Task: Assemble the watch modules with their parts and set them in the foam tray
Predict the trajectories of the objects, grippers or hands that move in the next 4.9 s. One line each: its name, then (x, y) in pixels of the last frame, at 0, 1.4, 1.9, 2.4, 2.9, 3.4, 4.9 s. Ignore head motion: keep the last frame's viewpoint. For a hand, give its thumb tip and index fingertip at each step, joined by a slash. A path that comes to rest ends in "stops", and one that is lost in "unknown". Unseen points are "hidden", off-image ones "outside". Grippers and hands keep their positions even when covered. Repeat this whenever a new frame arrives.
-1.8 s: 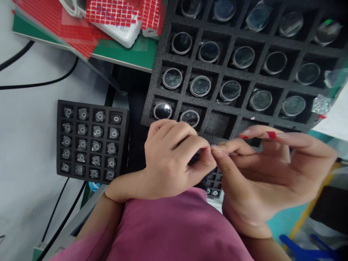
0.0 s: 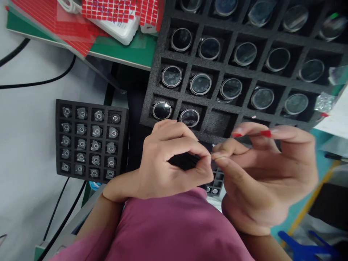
clear protective film: (212, 155) (213, 148) (215, 149) (216, 147) (214, 147) (210, 147) (221, 150)
small red sticker: (238, 135) (244, 139) (225, 133) (228, 131) (230, 133) (223, 134) (251, 137)
small red sticker: (266, 133) (274, 144) (245, 124) (249, 123) (254, 127) (243, 125) (281, 138)
left hand: (206, 151)/(206, 163) (203, 149)/(208, 153) (212, 147)/(209, 157) (212, 149)/(214, 155) (207, 147)/(211, 154) (210, 144)/(206, 153) (218, 150)/(218, 156)
right hand: (206, 161)/(268, 135) (197, 162)/(282, 147) (204, 160)/(249, 129) (205, 156)/(252, 128) (200, 154)/(257, 131) (199, 155)/(244, 128) (213, 155)/(272, 144)

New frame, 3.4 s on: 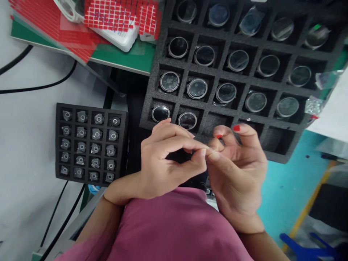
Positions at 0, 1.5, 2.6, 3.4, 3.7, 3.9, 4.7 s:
clear protective film: (207, 149) (217, 152) (208, 147) (217, 146) (216, 147) (229, 144) hidden
clear protective film: hidden hidden hidden hidden hidden (189, 131) (153, 49)
small red sticker: (219, 136) (244, 139) (244, 144) (246, 131) (240, 131) (266, 129) (266, 118)
small red sticker: (237, 128) (271, 140) (262, 156) (272, 133) (263, 133) (296, 136) (292, 119)
left hand: (207, 146)/(204, 155) (214, 151)/(214, 157) (202, 142)/(198, 149) (214, 149)/(206, 142) (215, 145)/(212, 155) (187, 122)/(193, 140) (151, 48)/(153, 58)
right hand: (197, 157)/(237, 131) (209, 157)/(263, 146) (206, 156)/(285, 151) (220, 150)/(268, 139) (214, 151)/(260, 137) (229, 146)/(284, 140) (253, 129)/(292, 122)

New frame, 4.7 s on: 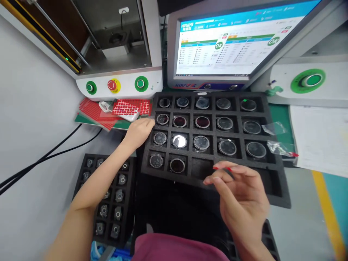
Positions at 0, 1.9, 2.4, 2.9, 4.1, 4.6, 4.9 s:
small red sticker: (215, 167) hidden hidden (204, 190) (303, 154) (267, 165) (244, 172)
small red sticker: (229, 169) hidden hidden (215, 180) (318, 157) (282, 162) (259, 166)
left hand: (150, 122)/(152, 125) (127, 181)/(128, 178) (128, 184)/(126, 182) (119, 186)/(118, 188) (177, 176)/(175, 179) (116, 170)/(116, 172) (130, 167)/(127, 163)

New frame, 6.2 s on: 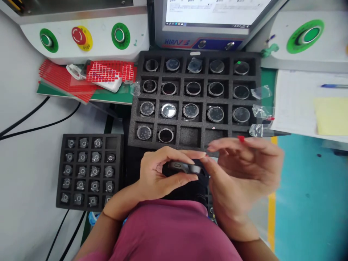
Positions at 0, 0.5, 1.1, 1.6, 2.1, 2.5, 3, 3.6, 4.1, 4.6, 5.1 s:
black round watch module: (182, 167) (178, 144) (195, 146) (198, 147) (196, 149) (194, 139) (196, 153) (200, 159) (197, 160) (193, 165) (195, 174)
small red sticker: (207, 153) (198, 155) (196, 161) (202, 159) (198, 157) (195, 155) (192, 153) (193, 159) (195, 165) (189, 169) (186, 171)
small red sticker: (241, 139) (223, 142) (219, 152) (225, 156) (221, 154) (217, 143) (212, 129) (219, 147) (216, 149) (219, 151) (215, 178)
left hand: (203, 182)/(198, 167) (186, 144)/(190, 135) (193, 158)/(212, 124) (199, 158)/(209, 121) (195, 160)/(209, 122) (189, 148)/(210, 117) (212, 167)/(210, 159) (195, 167)/(202, 162) (187, 164)/(199, 155) (191, 170)/(193, 167) (184, 176)/(194, 164)
right hand: (198, 156)/(248, 144) (192, 156)/(222, 142) (191, 162)/(217, 155) (189, 160)/(221, 161) (185, 160)/(218, 159) (196, 150)/(204, 131) (195, 154)/(216, 132) (189, 161)/(219, 149) (186, 168)/(214, 151) (182, 172)/(218, 158) (178, 174)/(218, 182)

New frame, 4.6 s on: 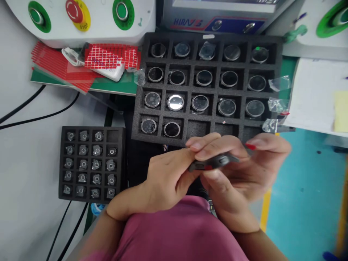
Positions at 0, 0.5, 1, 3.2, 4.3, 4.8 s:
black round watch module: (212, 162) (213, 172) (207, 166) (189, 64) stops
black round watch module: (111, 151) (111, 151) (111, 151) (107, 155) (171, 147) (175, 146)
small red sticker: (208, 167) (205, 170) (202, 173) hidden (186, 60) (186, 60)
small red sticker: (251, 146) (241, 179) (251, 159) (184, 154) (181, 157) (181, 157)
left hand: (206, 167)/(207, 164) (197, 174)/(209, 161) (206, 174)/(207, 166) (110, 154)/(108, 154) (177, 162)/(184, 131) (179, 162)/(187, 126)
right hand: (198, 170)/(252, 156) (193, 172)/(244, 183) (202, 173)/(254, 176) (173, 155)/(182, 156) (177, 156)/(181, 162) (180, 154)/(184, 164)

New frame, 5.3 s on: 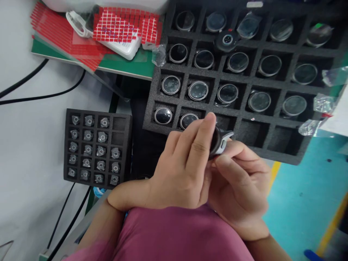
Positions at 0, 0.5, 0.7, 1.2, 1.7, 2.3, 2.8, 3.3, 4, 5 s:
black round watch module: (219, 142) (206, 139) (215, 146) (223, 160) (227, 155) (226, 161) (216, 157) (194, 155) (235, 179) (239, 145)
small red sticker: (207, 150) (202, 146) (211, 143) (221, 158) (220, 161) (219, 164) hidden hidden hidden hidden
left hand: (213, 161)/(232, 113) (202, 151)/(220, 122) (218, 154)/(225, 151) (218, 167)/(229, 159) (216, 163)/(218, 147) (217, 166)/(221, 155) (184, 154)/(200, 145) (190, 141)/(196, 164) (204, 173)/(230, 166) (253, 141)/(232, 155)
right hand: (218, 154)/(219, 169) (224, 146)/(223, 144) (233, 145)/(223, 130) (220, 160)/(218, 157) (216, 153)/(219, 160) (218, 174)/(224, 155) (217, 158)/(223, 158) (181, 164)/(194, 157) (251, 193)/(238, 192) (232, 167)/(239, 120)

